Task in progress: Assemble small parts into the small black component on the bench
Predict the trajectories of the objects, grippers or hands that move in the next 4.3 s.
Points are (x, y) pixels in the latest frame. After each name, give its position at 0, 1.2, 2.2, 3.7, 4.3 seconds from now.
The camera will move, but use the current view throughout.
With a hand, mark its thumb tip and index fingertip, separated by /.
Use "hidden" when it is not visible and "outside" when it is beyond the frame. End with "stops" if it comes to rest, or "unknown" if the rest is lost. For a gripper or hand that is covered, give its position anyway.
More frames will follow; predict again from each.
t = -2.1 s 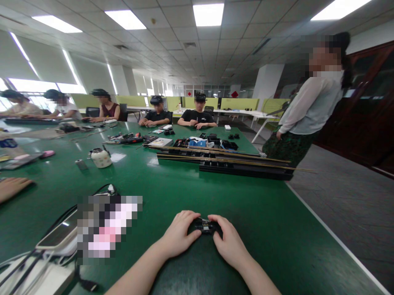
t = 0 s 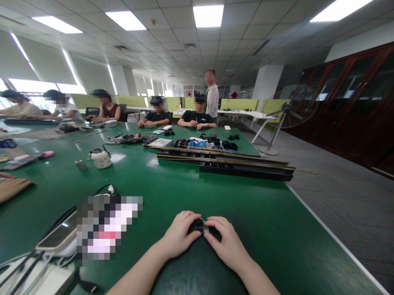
small grey-green part: hidden (212, 218) (221, 211) (220, 211) (208, 222)
right hand: (208, 233)/(204, 226) (213, 224)/(212, 216) (223, 213)/(223, 208) (221, 214)/(222, 209) (211, 228)/(209, 221)

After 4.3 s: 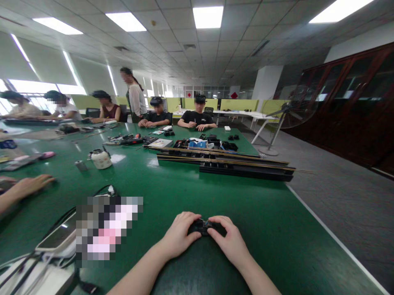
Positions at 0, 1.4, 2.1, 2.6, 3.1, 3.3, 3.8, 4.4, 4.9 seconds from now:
left hand: (198, 234)/(202, 218) (197, 232)/(202, 217) (195, 226)/(201, 215) (197, 229)/(202, 215) stops

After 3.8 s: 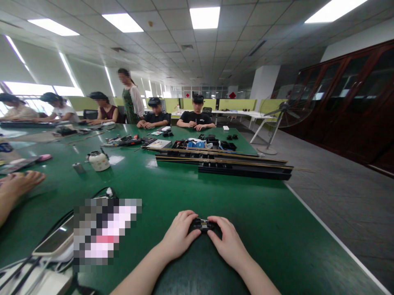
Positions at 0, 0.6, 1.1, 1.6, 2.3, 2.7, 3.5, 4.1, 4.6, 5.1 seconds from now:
right hand: (212, 231)/(207, 220) (212, 231)/(207, 222) (212, 232)/(207, 221) (212, 232)/(207, 223) (211, 231)/(207, 223) (211, 231)/(208, 222) (211, 231)/(207, 222) (209, 235)/(205, 225) (208, 235)/(204, 229) (214, 222)/(213, 216)

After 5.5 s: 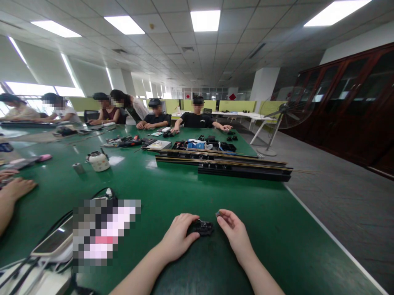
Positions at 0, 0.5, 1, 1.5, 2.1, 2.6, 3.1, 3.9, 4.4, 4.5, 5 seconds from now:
left hand: (196, 234)/(200, 220) (196, 235)/(200, 221) (196, 234)/(200, 220) (196, 234)/(200, 220) (196, 234)/(199, 220) (196, 234)/(199, 220) (196, 234)/(200, 221) (195, 232)/(200, 218) (194, 228)/(199, 216) stops
right hand: (217, 218)/(219, 212) (223, 212)/(222, 207) (223, 212)/(223, 208) (223, 212)/(224, 208) (214, 218)/(214, 212) (205, 232)/(202, 224) (205, 238)/(201, 227) (209, 237)/(204, 223) (210, 233)/(206, 221) stops

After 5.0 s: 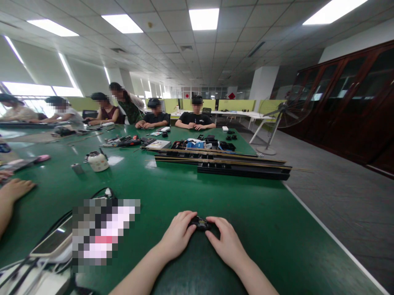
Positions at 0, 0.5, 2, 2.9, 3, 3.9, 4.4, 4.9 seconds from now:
left hand: (193, 225)/(198, 215) (194, 229)/(199, 215) (196, 229)/(198, 220) (197, 235)/(201, 223) stops
right hand: (210, 232)/(206, 221) (209, 231)/(205, 221) (207, 232)/(205, 222) (205, 235)/(202, 229) (206, 234)/(203, 228) (215, 217)/(216, 213) (219, 213)/(219, 208) (221, 211)/(221, 207)

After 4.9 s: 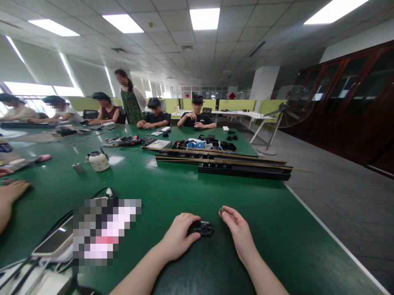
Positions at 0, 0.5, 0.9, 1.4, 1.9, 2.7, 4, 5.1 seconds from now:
right hand: (223, 212)/(222, 207) (225, 210)/(224, 206) (226, 210)/(225, 206) (224, 211)/(224, 206) (218, 216)/(217, 211) (207, 233)/(203, 225) (210, 235)/(205, 218) (215, 228)/(211, 213)

